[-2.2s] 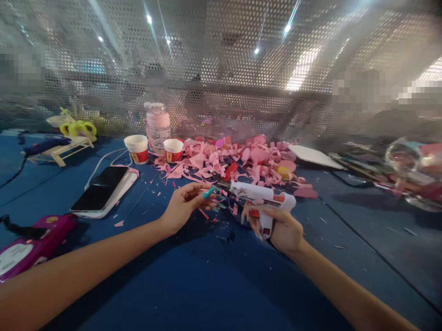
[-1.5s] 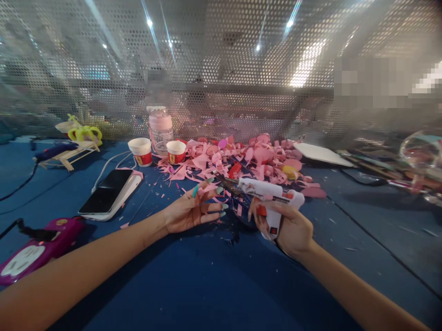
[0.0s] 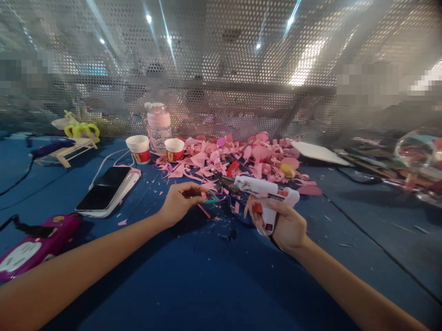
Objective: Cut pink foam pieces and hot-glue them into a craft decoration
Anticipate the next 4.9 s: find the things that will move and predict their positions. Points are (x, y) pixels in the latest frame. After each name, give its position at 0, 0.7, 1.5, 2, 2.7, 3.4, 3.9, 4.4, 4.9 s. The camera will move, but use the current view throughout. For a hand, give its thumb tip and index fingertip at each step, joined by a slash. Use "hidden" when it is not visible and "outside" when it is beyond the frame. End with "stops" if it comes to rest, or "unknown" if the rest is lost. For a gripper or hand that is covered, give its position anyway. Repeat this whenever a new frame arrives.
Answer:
white hot glue gun: (268, 193) (260, 201) (254, 204) (252, 205) (268, 193) (268, 190) (268, 189) (266, 190) (260, 195)
small pink foam piece: (209, 194) (206, 192) (205, 195) (206, 196) (207, 190) (203, 188) (197, 179) (197, 182) (203, 190)
left hand: (209, 199)/(207, 193) (209, 195)/(207, 189) (210, 202)/(204, 195) (209, 203)/(204, 195) (210, 196)/(209, 188) (207, 194)/(204, 185) (196, 179)/(198, 177) (202, 186)/(199, 182) (207, 195)/(205, 188)
right hand: (266, 201)/(254, 205) (251, 210)/(245, 214) (246, 214)/(238, 210) (245, 214)/(233, 206) (265, 200)/(252, 208) (266, 197)/(254, 205) (264, 195)/(253, 201) (264, 197)/(251, 201) (252, 204)/(243, 206)

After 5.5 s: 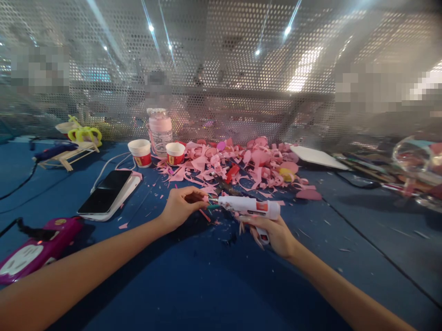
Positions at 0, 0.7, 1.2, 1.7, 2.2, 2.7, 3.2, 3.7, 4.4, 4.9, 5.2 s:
white hot glue gun: (251, 207) (250, 207) (249, 207) (253, 200) (257, 195) (243, 211) (237, 195) stops
thin pink stick: (204, 213) (204, 213) (204, 213) (204, 213) (204, 213) (204, 213) (185, 201) (210, 198) stops
small pink foam piece: (206, 198) (206, 200) (206, 200) (206, 201) (198, 191) (188, 180) (185, 179) (193, 186) (199, 192) stops
left hand: (210, 205)/(207, 197) (210, 206)/(207, 200) (210, 205)/(206, 199) (209, 205)/(206, 200) (202, 194)/(197, 190) (193, 181)/(187, 180) (190, 179)/(185, 178) (197, 187)/(192, 184) (203, 197)/(197, 193) stops

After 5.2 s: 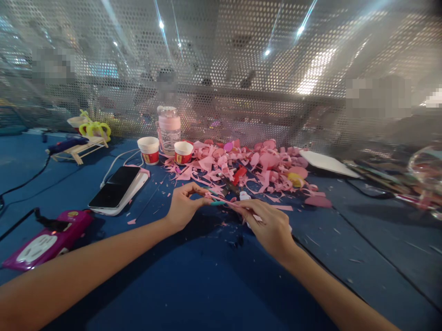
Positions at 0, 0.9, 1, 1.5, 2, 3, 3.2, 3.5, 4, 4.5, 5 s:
left hand: (212, 199)/(205, 195) (213, 199)/(205, 196) (214, 200)/(205, 197) (215, 201)/(206, 197) (215, 201)/(206, 197) (214, 200)/(207, 193) (215, 200)/(207, 193) (215, 200)/(207, 194) (216, 201)/(207, 195) (217, 202)/(210, 184) (215, 193)/(213, 170)
right hand: (240, 207)/(234, 206) (238, 207)/(236, 209) (238, 208)/(236, 210) (238, 209)/(235, 210) (237, 208)/(235, 212) (234, 210)/(234, 213) (234, 210)/(234, 213) (234, 210)/(234, 214) (235, 210)/(234, 214) (237, 207)/(236, 211) (231, 207)/(231, 218)

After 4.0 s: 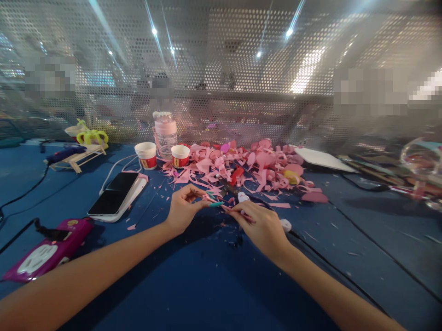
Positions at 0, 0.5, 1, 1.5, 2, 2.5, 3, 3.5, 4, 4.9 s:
left hand: (213, 202)/(204, 196) (214, 203)/(207, 185) (212, 194)/(209, 172) (212, 194)/(217, 182) (210, 192)/(217, 187) (210, 192)/(217, 188) (210, 192)/(218, 184) (211, 193)/(212, 176) (212, 196)/(216, 185) (214, 196)/(218, 186)
right hand: (232, 210)/(232, 214) (234, 207)/(234, 211) (227, 207)/(228, 218) (221, 213)/(224, 224) (224, 212)/(228, 224) (222, 214)/(227, 224) (223, 213)/(228, 223) (224, 215)/(231, 219) (224, 214)/(232, 220) (224, 215)/(233, 223)

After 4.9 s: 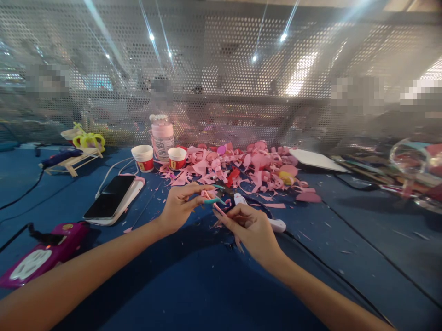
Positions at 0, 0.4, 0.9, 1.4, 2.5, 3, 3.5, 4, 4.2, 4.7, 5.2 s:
thin pink stick: (218, 208) (224, 195) (219, 209) (219, 218) (190, 199) (184, 200) (173, 188) (182, 194) (193, 184) (186, 190) (178, 195)
left hand: (209, 197)/(213, 187) (210, 196)/(209, 169) (210, 194)/(210, 172) (219, 201)/(223, 204) (193, 184)/(189, 189) (190, 186)/(187, 193) (177, 178)/(177, 185) (186, 184)/(185, 191) (187, 186)/(185, 191) (190, 194)/(187, 181) (141, 178)/(127, 169)
right hand: (218, 215)/(228, 223) (225, 208)/(228, 218) (218, 213)/(221, 225) (216, 214)/(216, 223) (228, 215)/(224, 213) (221, 219)/(222, 227) (219, 223)/(218, 227) (229, 213)/(231, 230) (226, 217)/(223, 208) (237, 200)/(238, 190) (239, 199)/(236, 192)

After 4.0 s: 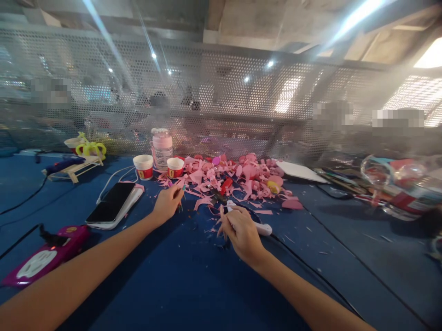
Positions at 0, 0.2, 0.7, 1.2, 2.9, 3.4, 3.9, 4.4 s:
white hot glue gun: (249, 221) (249, 221) (249, 221) (249, 221) (248, 212) (242, 205) (244, 201) (248, 197)
thin pink stick: (180, 200) (190, 191) (183, 195) (176, 200) stops
left hand: (183, 190)/(182, 197) (184, 192)/(183, 197) (186, 200)/(184, 188) (141, 185)/(128, 176) (194, 174)/(202, 169) (221, 191)/(219, 174) (198, 176)/(197, 164) (217, 185)/(229, 175)
right hand: (221, 216)/(223, 231) (218, 219)/(216, 210) (228, 205)/(229, 195) (230, 203)/(227, 198) (257, 222)/(259, 214) (252, 216)/(255, 208) (252, 214)/(254, 206) (253, 211)/(256, 203)

